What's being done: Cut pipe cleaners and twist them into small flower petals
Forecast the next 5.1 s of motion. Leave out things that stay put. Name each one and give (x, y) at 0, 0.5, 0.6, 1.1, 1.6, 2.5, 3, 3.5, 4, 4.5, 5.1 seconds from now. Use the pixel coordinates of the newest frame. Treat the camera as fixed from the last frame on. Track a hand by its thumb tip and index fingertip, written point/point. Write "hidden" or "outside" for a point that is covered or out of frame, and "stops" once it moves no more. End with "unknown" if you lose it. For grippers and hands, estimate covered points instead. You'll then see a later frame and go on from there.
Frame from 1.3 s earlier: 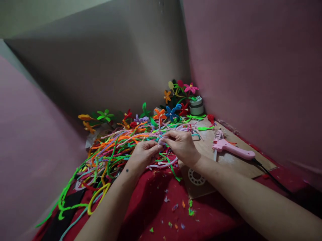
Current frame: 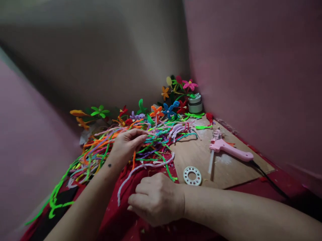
long lilac pipe cleaner: (142, 166) (142, 168) (144, 170) (142, 168) (143, 164) (128, 168) (132, 170) (134, 170) (141, 160) (132, 161) (139, 161)
left hand: (149, 137)/(149, 137) (130, 179)/(130, 178) (129, 180)/(129, 182) (136, 179)/(135, 187) (128, 180)/(129, 187) (92, 158)/(88, 163) (105, 160)/(98, 170) (108, 160)/(105, 167) (109, 158)/(108, 161) (99, 160)/(93, 166) (105, 157)/(102, 159)
right hand: (130, 209)/(137, 206) (136, 207)/(140, 209) (136, 207)/(137, 208) (145, 155)/(143, 158) (170, 125)/(163, 126) (161, 140)/(155, 139) (160, 133)/(153, 132) (161, 131)/(156, 131) (168, 124)/(165, 128) (166, 123)/(165, 126) (146, 155)/(146, 148)

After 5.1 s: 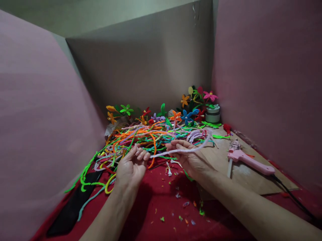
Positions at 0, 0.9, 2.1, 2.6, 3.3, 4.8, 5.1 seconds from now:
long lilac pipe cleaner: (169, 153) (161, 154) (161, 158) (160, 157) (164, 154) stops
left hand: (138, 147)/(137, 147) (136, 145)/(135, 146) (156, 138)/(157, 143) (150, 136)/(153, 137) (167, 151)/(168, 152) (166, 153)/(167, 158) (167, 151)/(164, 157)
right hand: (175, 149)/(175, 143) (171, 158)/(168, 153) (164, 172)/(167, 181) (163, 171)/(165, 178) (169, 158)/(163, 166) (165, 165)/(170, 168) (165, 165)/(169, 170)

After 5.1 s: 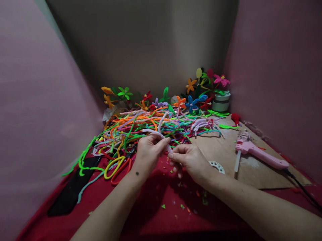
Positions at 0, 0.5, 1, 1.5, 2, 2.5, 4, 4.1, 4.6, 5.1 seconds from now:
long lilac pipe cleaner: (166, 143) (168, 140) (167, 146) (165, 148) (170, 144) (171, 143) (173, 144) stops
scissors with red and yellow handles: (123, 165) (123, 165) (123, 165) (123, 165) (123, 165) (123, 165) (126, 163) (124, 164) (140, 172) (150, 164)
left hand: (170, 139)/(167, 145) (174, 143)/(170, 144) (170, 140)/(167, 145) (163, 132)/(158, 138) (169, 141)/(169, 145) (170, 144)/(171, 145) (120, 168)/(120, 168) (117, 169)/(119, 168) (129, 178)/(139, 163) (136, 169)/(146, 154)
right hand: (168, 155)/(172, 159) (170, 148)/(172, 155) (169, 155)/(174, 163) (168, 159)/(174, 166) (171, 151)/(175, 158) (172, 148)/(173, 154) (174, 150)/(176, 151) (174, 150)/(177, 151) (174, 150)/(176, 149) (174, 154)/(176, 152)

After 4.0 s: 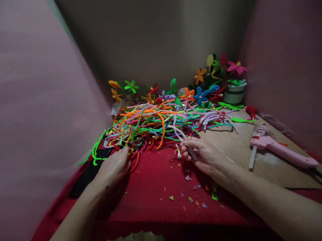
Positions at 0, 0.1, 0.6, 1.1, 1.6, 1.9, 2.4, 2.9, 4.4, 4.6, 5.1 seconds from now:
scissors with red and yellow handles: (134, 155) (132, 155) (148, 164) (158, 156) (159, 157) (161, 157) (161, 157) (164, 162) (161, 159) stops
left hand: (129, 159)/(129, 159) (126, 160)/(128, 159) (138, 168)/(146, 155) (144, 160)/(153, 147) (144, 162)/(154, 148) (147, 163)/(155, 149) (147, 162)/(153, 151) (154, 169)/(162, 160) (144, 167)/(154, 157) (144, 164)/(154, 155) (142, 166)/(149, 160)

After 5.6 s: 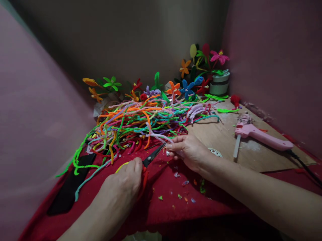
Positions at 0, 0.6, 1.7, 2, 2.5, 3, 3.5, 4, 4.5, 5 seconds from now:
long lilac pipe cleaner: (164, 138) (165, 137) (164, 137) (168, 128) (162, 133) (158, 138) (157, 140) (159, 140) (158, 142) (159, 143)
scissors with red and yellow handles: (145, 164) (139, 163) (138, 161) (118, 162) (111, 165) stops
left hand: (126, 176)/(136, 170) (123, 175)/(137, 160) (125, 172)/(134, 159) (120, 166)/(116, 163) (161, 144)/(165, 142) (158, 132)/(158, 135) (159, 134)/(156, 139) (162, 139)/(161, 144) stops
right hand: (166, 147)/(170, 147) (167, 146)/(170, 145) (170, 149)/(171, 144) (170, 137)/(171, 137) (164, 141)/(167, 143) (163, 146)/(159, 152) (158, 151)/(162, 156) (164, 149)/(170, 157) (162, 150)/(169, 155) (160, 149)/(166, 152)

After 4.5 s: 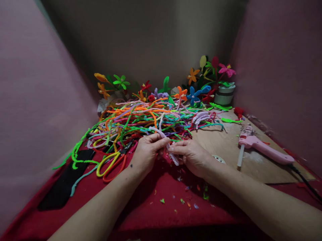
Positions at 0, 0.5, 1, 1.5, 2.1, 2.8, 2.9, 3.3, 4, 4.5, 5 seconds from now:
long lilac pipe cleaner: (167, 143) (167, 144) (168, 140) (169, 136) (170, 137) (174, 141) (174, 142) (169, 148) (166, 159) (171, 145) (171, 142)
left hand: (170, 140)/(168, 146) (169, 139)/(168, 146) (169, 140)/(168, 144) (168, 144)/(174, 142) (158, 139)/(157, 126) (167, 147)/(173, 146) (168, 148)/(172, 148) (168, 155)/(167, 161) (168, 153)/(169, 156) (172, 150)/(167, 155) (166, 149)/(170, 147)
right hand: (170, 151)/(176, 157) (168, 150)/(173, 153) (169, 147)/(173, 153) (172, 148)/(177, 152) (173, 146)/(179, 151) (176, 153)/(182, 157) (175, 152)/(179, 157) (175, 156)/(174, 162) (173, 155)/(173, 161) (175, 152)/(172, 158) (172, 148)/(174, 156)

